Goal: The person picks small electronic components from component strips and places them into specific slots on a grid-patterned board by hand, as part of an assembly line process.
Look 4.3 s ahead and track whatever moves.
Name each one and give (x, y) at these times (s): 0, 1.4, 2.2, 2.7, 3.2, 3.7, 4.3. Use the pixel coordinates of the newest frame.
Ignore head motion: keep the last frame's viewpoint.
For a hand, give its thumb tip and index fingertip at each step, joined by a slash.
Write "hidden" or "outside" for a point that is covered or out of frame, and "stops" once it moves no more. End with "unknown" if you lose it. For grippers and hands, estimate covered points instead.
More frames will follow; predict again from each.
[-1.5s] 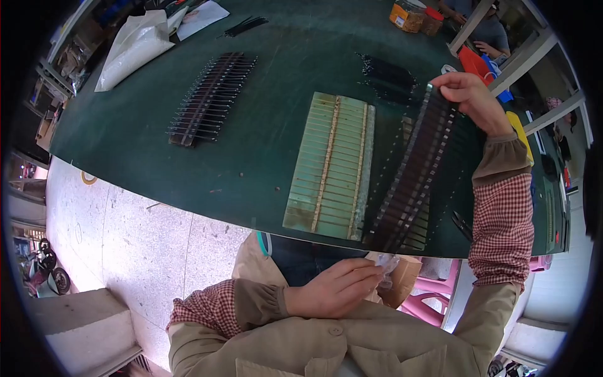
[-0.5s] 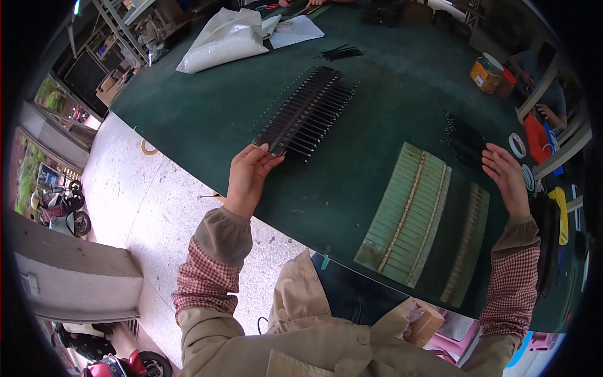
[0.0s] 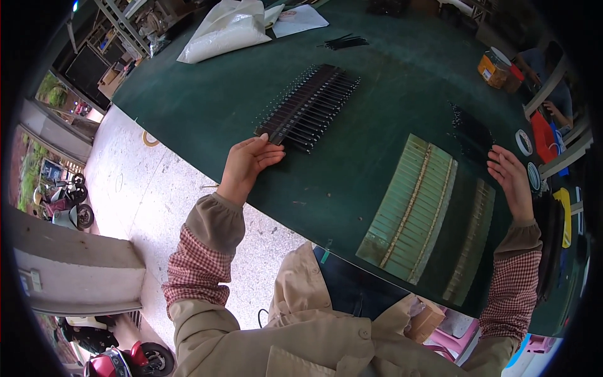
brown strip with a central tape line: hidden hidden (551, 243) (561, 251) (456, 235) stops
left hand: (264, 134)/(271, 141) (284, 143)/(263, 119) (332, 175)/(335, 142) (333, 187)/(338, 157) (411, 221)/(428, 209) (427, 247)/(443, 225) (424, 236)/(441, 226)
right hand: (502, 154)/(493, 147) (508, 186)/(499, 181) (533, 253)/(546, 243) (571, 234)/(571, 225) (471, 232)/(473, 215) (464, 234)/(472, 208) (467, 238)/(471, 224)

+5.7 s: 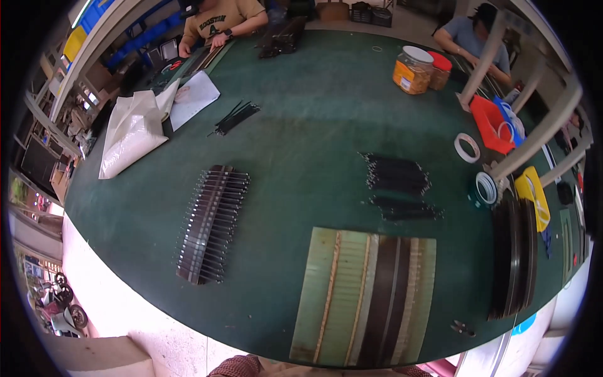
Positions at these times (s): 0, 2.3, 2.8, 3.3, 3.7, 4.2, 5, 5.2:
bundle of black wired components: (403, 208) (403, 208) (403, 208) (403, 208) (403, 208) (398, 207) (476, 216) (471, 240)
small black thread snips: (463, 329) (463, 329) (463, 329) (463, 329) (474, 275) hidden hidden hidden

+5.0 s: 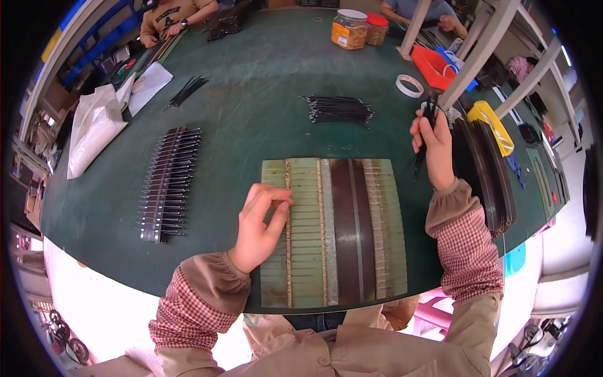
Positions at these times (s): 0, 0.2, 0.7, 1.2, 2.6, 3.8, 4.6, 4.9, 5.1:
bundle of black wired components: (427, 130) (430, 156) (405, 167) (371, 224) (370, 278) (372, 270) (415, 254) (373, 276) (374, 273)
left hand: (285, 204)/(288, 194) (283, 202)/(287, 193) (285, 207)/(290, 200) (330, 247)/(325, 241) (323, 313)/(331, 295) (310, 291)/(315, 284) (321, 307)/(331, 288) (340, 296)/(340, 283) (337, 291)/(333, 286)
right hand: (416, 120)/(411, 115) (425, 142)/(420, 137) (405, 169)/(395, 169) (367, 248)/(364, 242) (374, 292)/(377, 279) (375, 285)/(379, 276) (407, 272)/(417, 259) (381, 290)/(387, 280) (373, 291)/(378, 283)

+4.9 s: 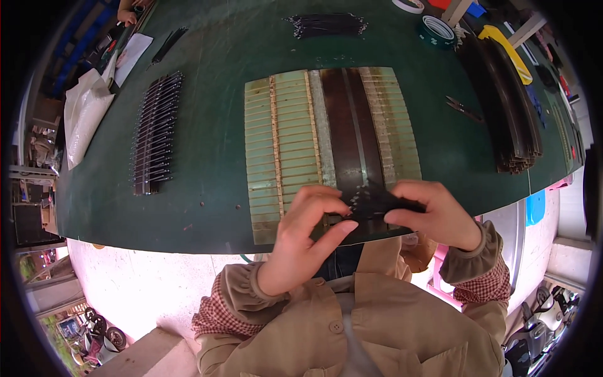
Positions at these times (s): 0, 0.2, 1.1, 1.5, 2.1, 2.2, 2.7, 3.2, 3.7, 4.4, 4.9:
bundle of black wired components: (383, 202) (382, 198) (377, 189) (416, 180) (381, 190) (377, 189) (369, 179) (398, 172) (381, 184) (380, 177) (381, 170)
left hand: (343, 228)/(342, 211) (339, 221)/(334, 215) (326, 231)/(331, 210) (325, 233)/(332, 209) (339, 205)/(339, 201) (338, 206)/(339, 202) (305, 213)/(308, 203) (329, 226)/(334, 202) (343, 211)/(339, 195) (326, 205)/(325, 200) (307, 207)/(310, 193)
right hand: (393, 220)/(399, 207) (384, 221)/(389, 211) (382, 203)/(380, 189) (416, 191)/(423, 178) (380, 209)/(388, 201) (379, 207)/(387, 199) (371, 193)/(372, 181) (395, 190)/(401, 176) (390, 197)/(393, 186) (376, 195)/(379, 186) (382, 186)/(380, 173)

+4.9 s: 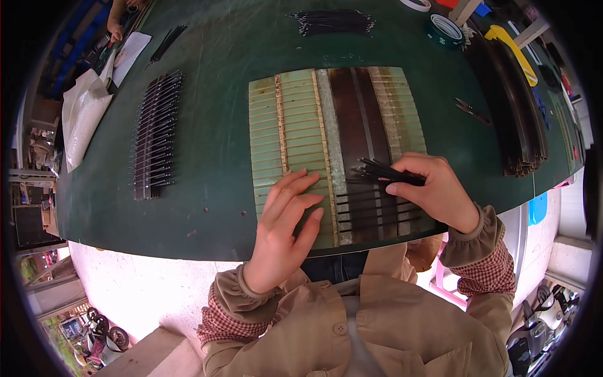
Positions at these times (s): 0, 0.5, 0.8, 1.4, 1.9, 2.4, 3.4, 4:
bundle of black wired components: (391, 174) (406, 170) (438, 163) (389, 172) (385, 167) (440, 155) (386, 159) (403, 153)
left hand: (316, 213)/(320, 199) (334, 224)/(341, 199) (331, 224)/(340, 198) (326, 200)/(329, 190) (334, 214)/(338, 190) (336, 217)/(339, 189) (319, 194)/(325, 181) (338, 208)/(341, 177)
right hand: (392, 191)/(390, 178) (402, 186)/(409, 174) (428, 179)/(437, 171) (390, 188)/(389, 178) (387, 180)/(388, 167) (432, 166)/(436, 154) (388, 175)/(386, 164) (400, 168)/(402, 153)

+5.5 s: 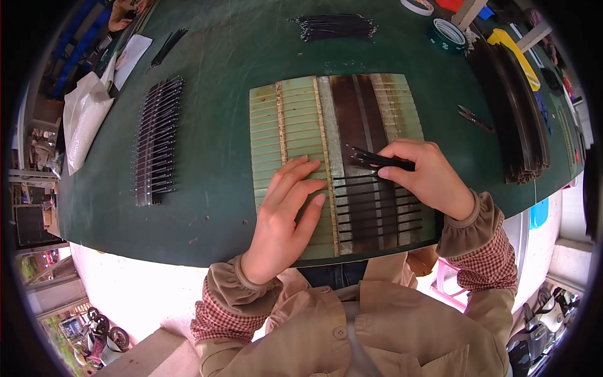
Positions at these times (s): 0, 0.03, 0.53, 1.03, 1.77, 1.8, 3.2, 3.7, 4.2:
bundle of black wired components: (381, 161) (380, 161) (402, 155) (390, 172) (382, 150) (382, 151) (379, 158) (378, 142) (386, 144)
left hand: (317, 199)/(321, 184) (317, 199)/(322, 183) (337, 211)/(339, 180) (346, 195)/(346, 181) (314, 184)/(318, 173) (314, 185)/(318, 173) (335, 185)/(336, 175) (313, 181)/(318, 168) (335, 195)/(339, 163)
right hand: (384, 174)/(381, 162) (383, 174)/(380, 162) (401, 168)/(405, 155) (390, 188)/(388, 178) (384, 166)/(381, 156) (384, 166)/(381, 156) (378, 175)/(374, 168) (380, 155)/(376, 145) (386, 155)/(387, 143)

